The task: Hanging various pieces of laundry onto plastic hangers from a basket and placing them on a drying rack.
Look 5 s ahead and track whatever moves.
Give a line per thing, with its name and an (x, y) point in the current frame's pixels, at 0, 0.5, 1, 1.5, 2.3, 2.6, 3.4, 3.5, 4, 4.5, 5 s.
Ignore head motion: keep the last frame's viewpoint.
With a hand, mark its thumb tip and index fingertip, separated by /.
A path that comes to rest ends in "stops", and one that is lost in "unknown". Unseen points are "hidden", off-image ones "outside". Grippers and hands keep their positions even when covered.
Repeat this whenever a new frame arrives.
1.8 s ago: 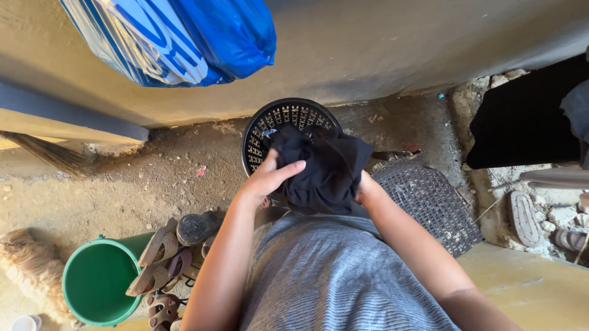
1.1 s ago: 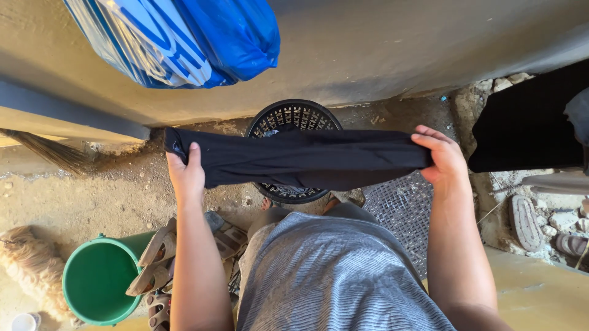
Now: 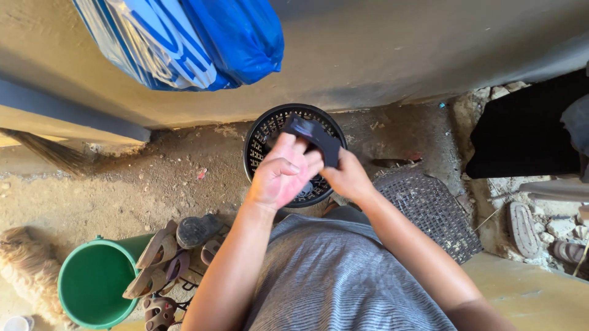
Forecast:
black tank top: (315, 140) (316, 147) (314, 151) (325, 154) (326, 151) (378, 139) (494, 161) (499, 164) (480, 160) (455, 152) (426, 113)
purple hanger: hidden hidden hidden hidden hidden hidden outside outside outside (518, 181) (468, 163)
left hand: (291, 168)/(312, 113) (272, 162)/(257, 135) (251, 141)/(252, 134) (268, 149)/(263, 127) (249, 162)/(251, 139) (346, 111)/(352, 73) outside outside (557, 106)/(583, 63) (527, 91)/(544, 51) (433, 83)/outside
right hand: (320, 168)/(319, 156) (376, 132)/(372, 118) (386, 153)/(386, 138) (403, 142)/(401, 120) (414, 125)/(411, 111) (450, 125)/(451, 111) outside outside outside (563, 170)/(539, 172) (495, 196)/(484, 187)

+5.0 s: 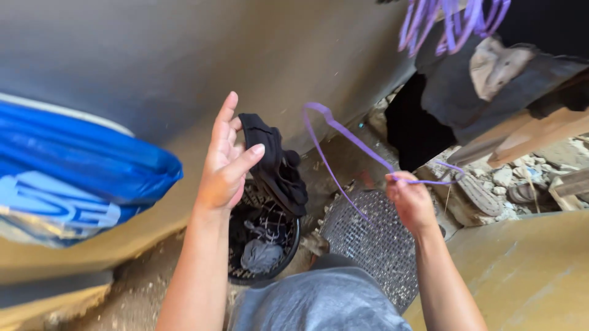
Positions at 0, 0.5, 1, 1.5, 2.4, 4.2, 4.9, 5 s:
black tank top: (274, 170) (250, 181) (256, 196) (281, 197) (268, 191) (365, 245) outside outside
purple hanger: (368, 165) (284, 152) (283, 147) (286, 164) (242, 147) (436, 115) (583, 112) outside
left hand: (260, 151)/(233, 96) (196, 192)/(147, 135) (171, 211)/(143, 170) (244, 191)/(227, 177) (175, 160)/(169, 159) (345, 81)/(335, 60) (478, 109)/(481, 60) (486, 110)/(492, 62)
right hand: (402, 180)/(391, 177) (303, 145)/(303, 158) (279, 132)/(293, 141) (261, 164)/(276, 152) (340, 141)/(340, 131) outside outside outside

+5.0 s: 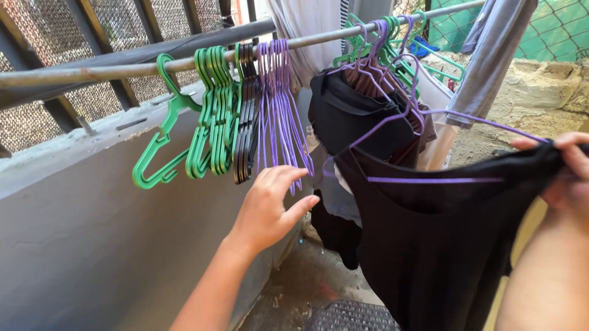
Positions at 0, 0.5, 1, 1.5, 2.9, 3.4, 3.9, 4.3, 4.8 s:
black tank top: (433, 239) (361, 166) (350, 157) (318, 202) stops
purple hanger: (419, 143) (370, 83) (363, 106) (397, 98) hidden hidden hidden hidden hidden
left hand: (315, 201)/(303, 171) (287, 223)/(280, 211) (243, 277)/(239, 266) outside outside outside outside outside outside
right hand: (580, 149)/(561, 151) (432, 96)/(430, 91) (383, 146)/(390, 127) (366, 220)/(366, 212) outside outside outside outside outside

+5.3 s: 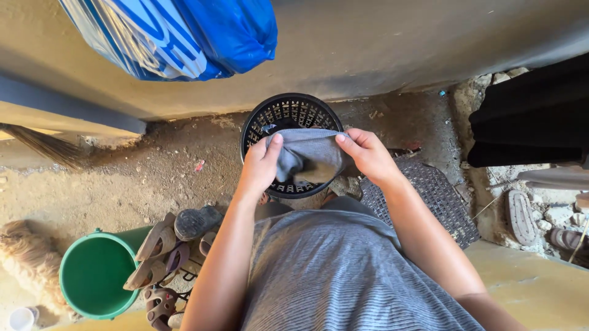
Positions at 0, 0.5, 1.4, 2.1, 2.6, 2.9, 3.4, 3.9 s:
gray ribbed garment: (306, 156) (315, 151) (268, 153) (251, 167) (261, 157) (269, 147) (275, 140) (298, 154)
left hand: (282, 139)/(281, 147) (272, 151)/(277, 137) (249, 130)/(271, 112) (227, 140)/(263, 150) (205, 121)/(242, 124) (188, 132)/(206, 131) (212, 126)/(215, 120) (295, 135)/(293, 131)
right hand: (338, 138)/(335, 147) (348, 131)/(346, 141) (306, 217)/(308, 191) (310, 178)/(310, 160) (354, 125)/(350, 129) (387, 111)/(387, 119) (393, 110)/(389, 113) (300, 185)/(297, 155)

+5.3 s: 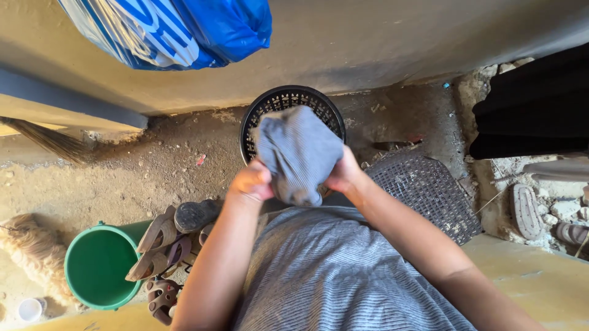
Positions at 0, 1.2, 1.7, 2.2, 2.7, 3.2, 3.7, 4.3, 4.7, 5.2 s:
gray ribbed garment: (297, 154) (302, 160) (318, 156) (309, 150) (324, 138) (310, 127) (314, 141) (285, 147) (296, 154) (304, 147)
left hand: (264, 173)/(295, 140) (305, 144)/(318, 124) (275, 150)/(279, 142) (277, 135)/(295, 121) (224, 120)/(253, 120) (254, 141)/(262, 109) (294, 161)/(324, 124) (255, 153)/(252, 127) (219, 150)/(213, 137) (236, 127)/(231, 123)
right hand: (325, 135)/(304, 136) (361, 136)/(293, 148) (342, 138)/(327, 128) (342, 135)/(331, 125) (393, 113)/(383, 111) (364, 127)/(367, 129) (303, 164)/(301, 161) (343, 132)/(347, 132) (389, 132)/(393, 127) (392, 124)/(396, 119)

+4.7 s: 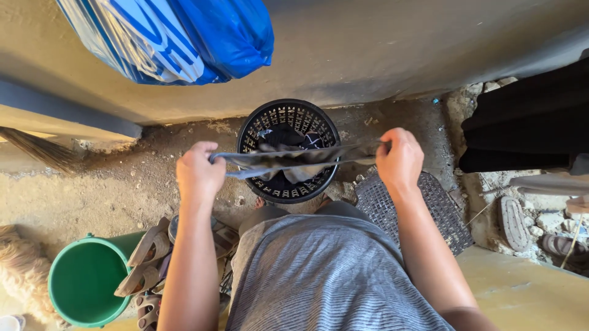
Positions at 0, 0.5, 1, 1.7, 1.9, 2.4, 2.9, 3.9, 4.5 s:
gray ribbed garment: (294, 163) (303, 156) (321, 163) (306, 149) (323, 150) (293, 153) (295, 160) (432, 126) (501, 117)
left hand: (218, 158)/(213, 145) (236, 136)/(231, 132) (317, 184)/(300, 146) (315, 146)/(319, 135) (322, 161)/(330, 147) (256, 147)/(258, 134) (243, 138)/(249, 140) (460, 76)/(482, 38) (527, 30)/outside
right hand: (385, 143)/(388, 138) (388, 135)/(392, 130) (346, 140)/(335, 138) (324, 167)/(325, 159) (318, 171)/(324, 153) (333, 153)/(338, 144) (353, 157)/(361, 150) (571, 117)/(579, 106) outside

